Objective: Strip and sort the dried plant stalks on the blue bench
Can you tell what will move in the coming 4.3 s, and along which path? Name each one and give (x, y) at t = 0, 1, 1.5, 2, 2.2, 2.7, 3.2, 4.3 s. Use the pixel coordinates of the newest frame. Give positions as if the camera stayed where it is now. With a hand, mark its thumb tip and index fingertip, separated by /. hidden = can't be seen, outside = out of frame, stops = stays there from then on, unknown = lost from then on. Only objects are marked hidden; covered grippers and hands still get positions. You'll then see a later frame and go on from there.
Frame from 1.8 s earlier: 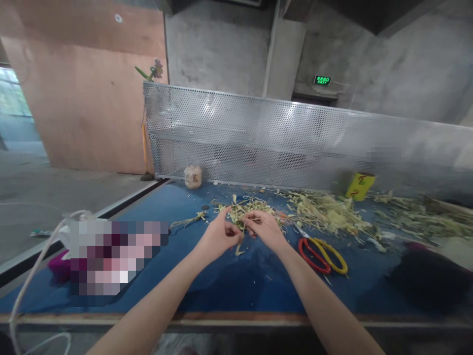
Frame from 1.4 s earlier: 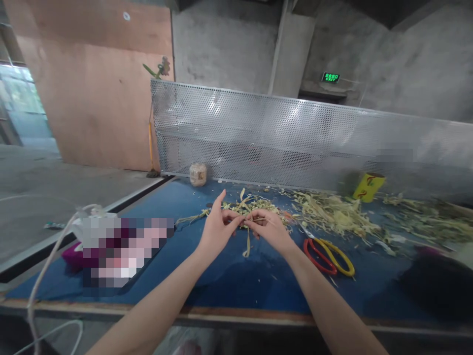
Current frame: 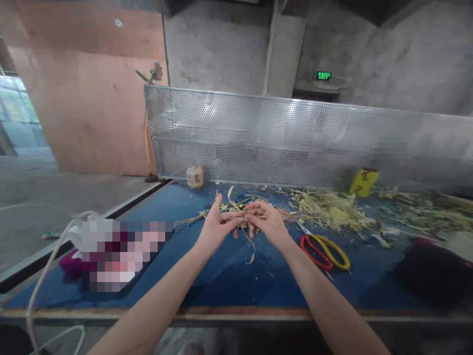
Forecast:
dried plant stalk with leaf strips: (243, 217) (238, 213) (234, 216) (231, 222) (234, 222) (229, 218) (235, 215) (239, 217)
left hand: (244, 219)/(220, 195) (233, 212)/(239, 207) (232, 213)/(214, 202) (232, 215)/(210, 213) (233, 216)/(214, 210) (228, 215)/(217, 205) (236, 216)/(218, 203) (242, 225)/(223, 191)
right hand: (247, 215)/(247, 210) (245, 218)/(244, 215) (232, 241)/(231, 242) (127, 267)/(113, 241) (136, 251)/(134, 229) (234, 224)/(227, 220) (242, 218)/(241, 210) (241, 216)/(238, 214)

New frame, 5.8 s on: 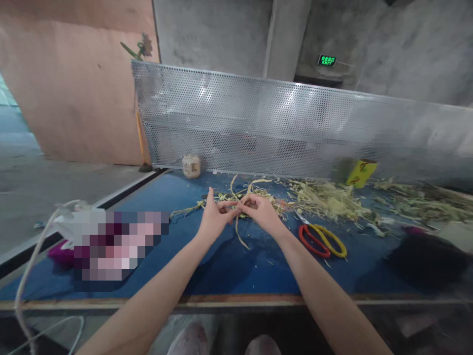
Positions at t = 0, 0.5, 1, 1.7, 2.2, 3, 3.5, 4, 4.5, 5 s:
left hand: (242, 211)/(210, 188) (245, 210)/(215, 190) (238, 206)/(216, 190) (236, 204)/(221, 191) (235, 204)/(224, 195) (239, 208)/(220, 183) (235, 203)/(216, 186) (239, 208)/(221, 186) (234, 211)/(217, 185) (245, 216)/(226, 190)
right hand: (238, 206)/(240, 207) (240, 202)/(240, 207) (243, 208)/(247, 196) (240, 214)/(238, 210) (240, 218)/(231, 219) (244, 201)/(246, 203) (237, 206)/(239, 215) (239, 201)/(242, 229) (239, 209)/(241, 212) (244, 200)/(243, 201)

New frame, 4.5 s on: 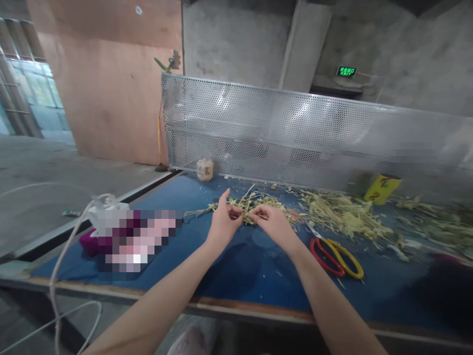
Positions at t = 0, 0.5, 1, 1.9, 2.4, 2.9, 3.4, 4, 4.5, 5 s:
left hand: (245, 217)/(230, 190) (256, 222)/(238, 195) (250, 218)/(233, 195) (253, 216)/(243, 193) (255, 219)/(246, 193) (255, 217)/(239, 198) (253, 218)/(236, 198) (252, 215)/(236, 198) (246, 212)/(234, 201) (240, 205)/(229, 200)
right hand: (250, 215)/(251, 218) (256, 207)/(255, 207) (254, 221)/(252, 220) (258, 211)/(258, 209) (255, 208)/(260, 208) (260, 205)/(257, 211) (256, 221)/(259, 226) (251, 223)/(251, 223) (240, 228)/(235, 204) (242, 223)/(247, 225)

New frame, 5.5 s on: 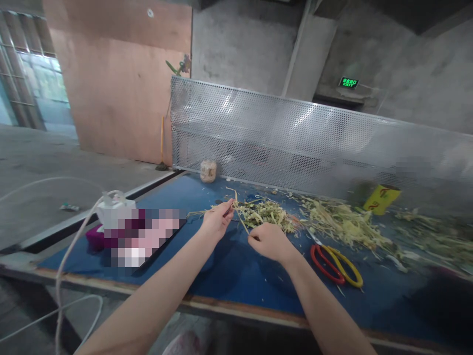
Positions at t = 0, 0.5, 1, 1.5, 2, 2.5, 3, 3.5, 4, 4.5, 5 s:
dried plant stalk with leaf strips: (238, 212) (246, 213) (257, 215) (259, 215) (255, 214) (253, 213) (256, 218) (256, 214) stops
left hand: (237, 200)/(234, 203) (249, 205)/(236, 197) (256, 214)/(245, 199) (260, 217)/(249, 202) (255, 212)/(236, 189) (253, 216)/(232, 193) (258, 224)/(224, 190) (254, 210)/(227, 187) (252, 207)/(228, 188) (260, 216)/(235, 188) (257, 211)/(223, 186)
right hand: (252, 237)/(255, 248) (246, 221)/(247, 216) (267, 203)/(264, 213) (263, 208)/(263, 212) (258, 217)/(255, 216) (257, 218)/(251, 203) (257, 216)/(254, 219) (258, 212)/(258, 219) (260, 210)/(256, 207) (259, 211)/(262, 203) (261, 212)/(258, 203)

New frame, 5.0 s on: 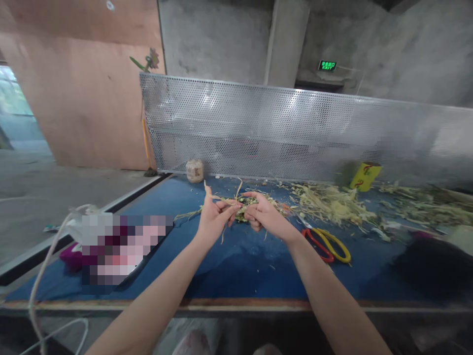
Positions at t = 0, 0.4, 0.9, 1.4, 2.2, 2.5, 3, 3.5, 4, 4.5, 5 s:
dried plant stalk with leaf strips: (241, 207) (242, 208) (244, 207) (244, 217) (239, 209) (238, 213) (239, 209) (241, 210) (247, 215) (246, 208) (241, 208)
left hand: (241, 206)/(206, 185) (243, 207)/(220, 189) (246, 211)/(230, 190) (245, 215)/(223, 188) (240, 205)/(212, 188) unknown
right hand: (245, 207)/(243, 198) (245, 206)/(243, 209) (247, 202)/(246, 207) (247, 219)/(250, 222) (242, 212)/(244, 198) (241, 210)/(238, 210) (239, 212)/(241, 212) (244, 209)/(246, 217) (245, 207)/(246, 209) (248, 202)/(247, 201) (244, 209)/(242, 199)

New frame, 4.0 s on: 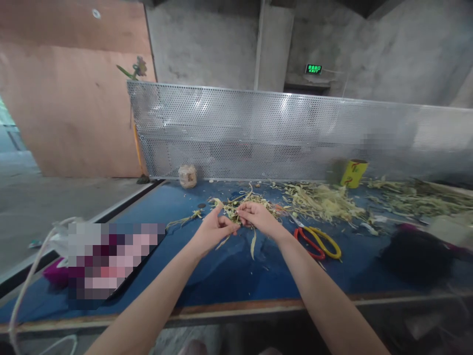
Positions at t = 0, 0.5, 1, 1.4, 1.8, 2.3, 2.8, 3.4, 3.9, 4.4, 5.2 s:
dried plant stalk with leaf strips: (239, 219) (237, 211) (232, 212) (233, 215) (234, 214) (231, 213) (234, 214) (232, 214) (228, 215) (230, 215) (225, 218)
left hand: (241, 225)/(225, 201) (239, 224)/(225, 197) (234, 215)/(218, 189) (236, 216)/(223, 193) (232, 216)/(216, 197) (230, 214)/(216, 195) (235, 218)/(218, 192) (232, 215)/(219, 197) (231, 215)/(221, 200) (233, 216)/(228, 199) (228, 215)/(206, 191)
right hand: (235, 211)/(238, 213) (238, 206)/(238, 205) (234, 213)/(233, 203) (238, 214)/(237, 203) (239, 215)/(234, 202) (235, 214)/(234, 215) (235, 212)/(238, 213) (239, 217)/(232, 213) (231, 223)/(228, 215) (234, 214)/(233, 216) (233, 225)/(231, 226)

